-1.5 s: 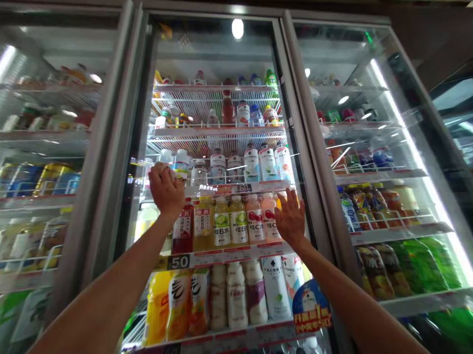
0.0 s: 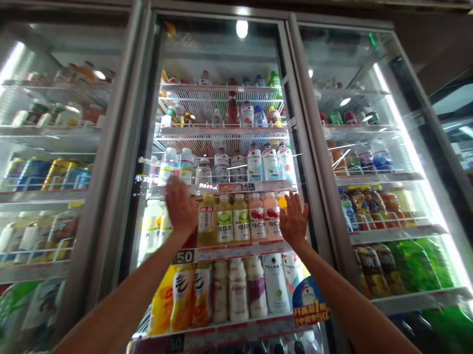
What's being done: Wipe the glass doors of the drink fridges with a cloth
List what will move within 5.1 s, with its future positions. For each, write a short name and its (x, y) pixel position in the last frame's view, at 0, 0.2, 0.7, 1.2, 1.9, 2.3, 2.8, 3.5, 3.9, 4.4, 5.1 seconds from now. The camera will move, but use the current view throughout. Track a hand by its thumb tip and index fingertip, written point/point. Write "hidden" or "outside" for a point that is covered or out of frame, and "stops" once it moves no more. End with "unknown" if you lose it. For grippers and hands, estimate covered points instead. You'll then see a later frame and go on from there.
off-white cleaning cloth: (174, 183) (232, 192) (290, 204) (311, 240) (252, 225) (164, 224) (230, 238) (259, 223) (249, 244) (271, 224) (178, 246)
left hand: (192, 197)/(185, 180) (239, 216)/(248, 203) (287, 222)/(296, 209) (306, 260)/(317, 245) (259, 255)/(264, 236) (196, 248)/(188, 231) (229, 260)/(224, 240) (217, 273)/(212, 253) (218, 272)/(212, 253) (197, 268)/(186, 249) (156, 269)/(143, 250)
right hand: (283, 210)/(285, 194) (286, 210)/(289, 194) (304, 211)/(309, 194) (340, 221)/(345, 203) (283, 246)/(282, 227) (267, 258)/(265, 239) (231, 267)/(228, 246) (255, 251)/(252, 234) (255, 272)/(247, 257) (258, 250)/(255, 233) (197, 250)/(185, 238)

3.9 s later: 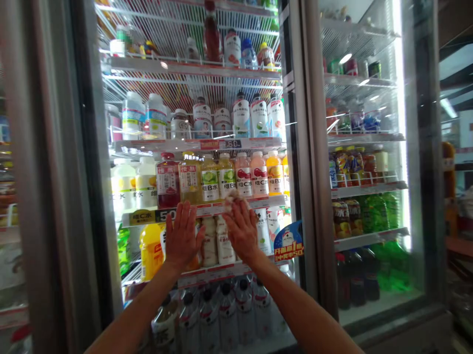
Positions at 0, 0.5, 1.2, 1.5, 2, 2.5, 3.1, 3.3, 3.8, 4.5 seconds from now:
off-white cleaning cloth: (234, 200) (258, 179) (155, 202) (103, 220) (118, 229) (191, 226) (270, 234) (279, 263) (227, 284) (113, 322)
left hand: (203, 226)/(195, 207) (180, 223)/(165, 204) (133, 225)/(113, 207) (103, 238)/(83, 218) (82, 266)/(64, 246) (149, 279)/(135, 260) (215, 301)/(217, 278) (219, 304)/(222, 281) (195, 316)/(196, 292) (106, 340)/(92, 317)
right hand: (240, 224)/(233, 211) (243, 204)/(240, 187) (179, 206)/(163, 193) (136, 218)/(114, 213) (140, 249)/(117, 242) (197, 263)/(185, 251) (268, 272)/(260, 259) (281, 287)/(270, 272) (237, 295)/(226, 289) (130, 343)/(113, 337)

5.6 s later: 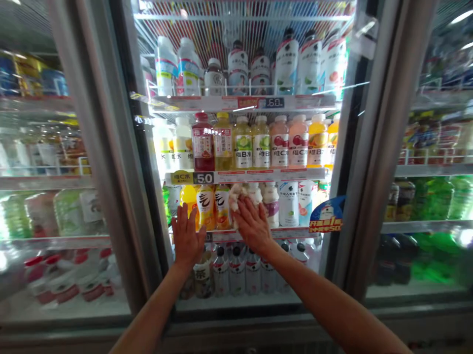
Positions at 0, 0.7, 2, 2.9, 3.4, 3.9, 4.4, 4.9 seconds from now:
off-white cleaning cloth: (241, 197) (313, 192) (274, 159) (183, 152) (160, 173) (169, 170) (182, 172) (157, 189)
left hand: (204, 225)/(196, 209) (239, 203)/(236, 184) (294, 186)/(291, 161) (210, 171)/(191, 149) (193, 186)/(176, 169) (201, 185)/(188, 166) (211, 190)/(202, 172) (192, 201)/(178, 185)
right hand: (242, 225)/(234, 215) (310, 205)/(312, 188) (279, 201)/(277, 183) (297, 177)/(303, 158) (297, 177)/(303, 159) (297, 179)/(302, 161) (291, 182)/(295, 164) (284, 189)/(284, 171)

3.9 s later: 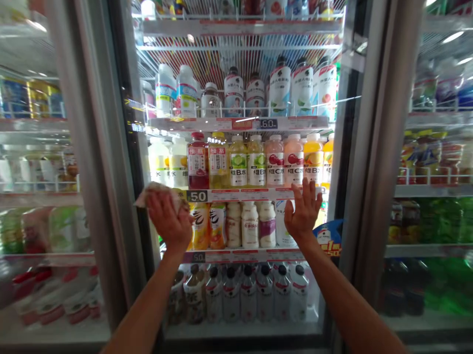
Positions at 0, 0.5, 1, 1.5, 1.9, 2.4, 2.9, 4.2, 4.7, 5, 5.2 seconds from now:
off-white cleaning cloth: (157, 195) (170, 196) (143, 214) (169, 208) (153, 225) (147, 229) (208, 205) (193, 158) (170, 156) (233, 171) (164, 160)
left hand: (191, 208)/(177, 190) (200, 213)/(191, 196) (181, 224)/(165, 210) (201, 224)/(191, 208) (189, 233)/(174, 220) (183, 234)/(166, 221) (230, 229)/(226, 212) (220, 180)/(213, 160) (194, 177)/(188, 156) (239, 197)/(246, 180) (194, 183)/(186, 164)
right hand: (289, 202)/(294, 184) (284, 205)/(286, 187) (276, 211)/(276, 194) (278, 212)/(276, 196) (280, 213)/(281, 196) (286, 219)/(290, 201) (297, 222)/(305, 204) (314, 202)/(328, 182) (296, 198)/(306, 179) (282, 195)/(291, 175) (284, 198)/(292, 178)

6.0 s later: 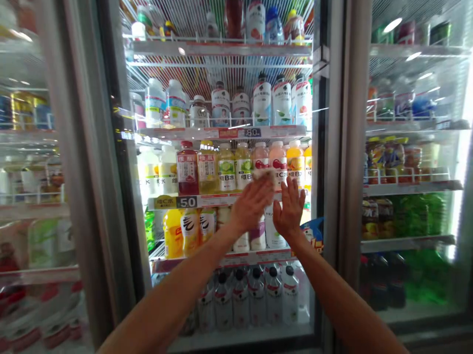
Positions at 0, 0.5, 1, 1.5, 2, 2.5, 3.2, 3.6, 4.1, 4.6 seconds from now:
off-white cleaning cloth: (264, 178) (283, 197) (247, 228) (236, 248) (239, 277) (200, 265) (169, 239) (245, 244) (244, 244) (251, 250)
left hand: (258, 202)/(267, 187) (269, 214)/(286, 203) (240, 248)/(253, 237) (232, 270)/(243, 259) (232, 295)/(247, 290) (201, 287)/(211, 274) (186, 259)/(184, 245) (243, 267)/(252, 254) (221, 273)/(211, 254) (223, 272)/(213, 253)
right hand: (279, 201)/(285, 181) (296, 208)/(304, 189) (264, 230)/(266, 211) (247, 249)/(244, 231) (245, 273)/(241, 253) (245, 276)/(242, 256) (267, 269)/(266, 249) (253, 273)/(247, 254) (251, 266)/(246, 258) (246, 267)/(241, 254)

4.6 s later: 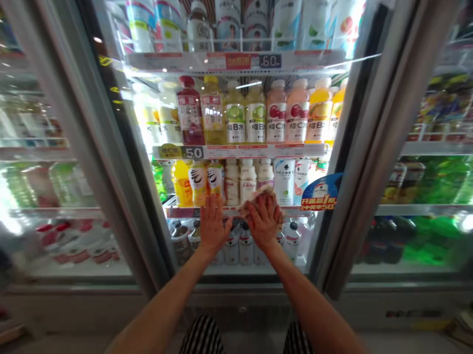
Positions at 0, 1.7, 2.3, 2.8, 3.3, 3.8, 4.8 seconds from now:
off-white cleaning cloth: (259, 200) (343, 145) (270, 172) (256, 175) (271, 154) (326, 107) (363, 9)
left hand: (230, 217)/(221, 199) (228, 189)/(223, 166) (237, 179)/(231, 158) (228, 182)/(228, 163) (215, 165)/(205, 143) (210, 142)/(197, 117) (203, 113)/(195, 82)
right hand: (253, 215)/(248, 203) (317, 172)/(327, 151) (270, 190)/(260, 175) (257, 191)/(244, 180) (270, 173)/(259, 159) (299, 140)/(303, 114) (311, 53)/(331, 14)

